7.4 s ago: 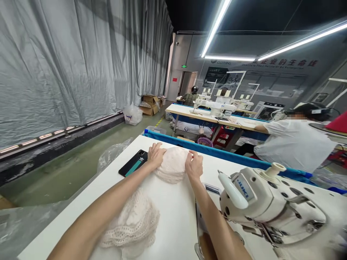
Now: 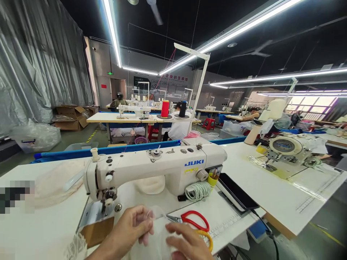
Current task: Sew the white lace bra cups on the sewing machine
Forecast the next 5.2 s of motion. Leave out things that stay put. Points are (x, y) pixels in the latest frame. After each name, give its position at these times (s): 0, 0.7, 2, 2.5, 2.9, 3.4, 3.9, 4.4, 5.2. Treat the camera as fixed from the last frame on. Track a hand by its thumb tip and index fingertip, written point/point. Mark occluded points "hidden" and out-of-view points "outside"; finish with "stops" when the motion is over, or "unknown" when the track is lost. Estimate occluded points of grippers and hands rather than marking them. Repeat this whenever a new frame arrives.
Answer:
white lace cup piece: (68, 251) (68, 251) (68, 251) outside (87, 258) (89, 253) (91, 253) (101, 242) (107, 231)
white lace cup piece: (122, 245) (122, 245) (122, 245) (147, 208) (149, 203) stops
sheer white mesh lining: (155, 235) outside outside hidden hidden hidden hidden hidden hidden
left hand: (159, 219)/(154, 221) outside (106, 257)/outside outside (58, 255)/(72, 250) (75, 229)/(74, 239) (79, 230)/(82, 233) (88, 232)/(95, 226) unknown
right hand: (172, 249)/(165, 239) outside (128, 245)/(132, 252) (153, 201)/(152, 197) (88, 246)/(96, 235) (97, 229)/(93, 228) (99, 240)/(94, 236) (98, 240)/(105, 222) (114, 206)/(116, 210)

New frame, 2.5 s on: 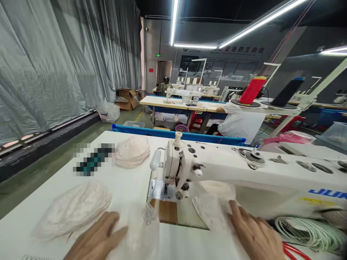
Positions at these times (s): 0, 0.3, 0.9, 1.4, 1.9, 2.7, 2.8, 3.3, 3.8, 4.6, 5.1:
white lace cup piece: (139, 231) (155, 229) (156, 224) (155, 223) (164, 220) (168, 212) (166, 215) (167, 209) (167, 209) (167, 209) (165, 194)
left hand: (116, 259)/(127, 227) (140, 218)/(148, 219) (148, 201)/(148, 209) (149, 202)/(151, 205) (160, 211)/(162, 206) unknown
right hand: (230, 214)/(223, 206) (162, 226)/(166, 217) (167, 213)/(162, 208) (166, 221)/(160, 213) (167, 222)/(169, 205) (180, 196)/(179, 199) (175, 204)/(176, 200) (172, 218)/(171, 225) (176, 217)/(171, 219) (174, 220)/(173, 228) (169, 219)/(171, 195)

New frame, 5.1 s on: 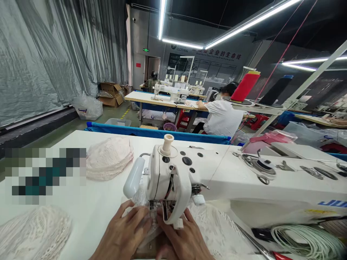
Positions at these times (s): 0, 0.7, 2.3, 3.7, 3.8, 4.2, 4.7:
white lace cup piece: (149, 211) (146, 207) outside hidden hidden hidden hidden
left hand: (146, 225)/(153, 223) (144, 236)/(150, 227) unknown
right hand: (153, 259)/(157, 217) outside/(155, 231) outside/(147, 239) unknown

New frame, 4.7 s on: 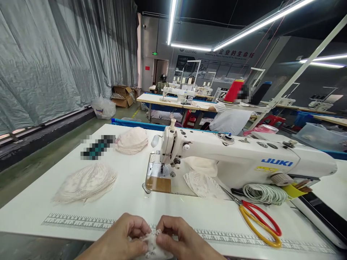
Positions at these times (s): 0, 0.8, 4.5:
white lace cup piece: (153, 246) (149, 247) (157, 168)
left hand: (147, 247)/(148, 239) (146, 250)/(147, 239) (160, 178)/(164, 179)
right hand: (154, 235)/(161, 242) (155, 249)/(161, 247) (169, 182)/(165, 178)

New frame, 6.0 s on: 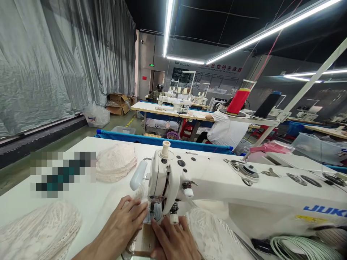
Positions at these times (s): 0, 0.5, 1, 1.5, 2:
white lace cup piece: (140, 200) (147, 224) (147, 218) (146, 214) (145, 209)
left hand: (148, 219)/(150, 212) (151, 237)/(150, 230) (156, 246)/(154, 237) (153, 242)/(153, 232) (154, 238)/(156, 227)
right hand: (151, 254)/(151, 220) (153, 259)/(155, 223) (158, 252)/(155, 230) outside/(157, 240) (162, 255)/(157, 236)

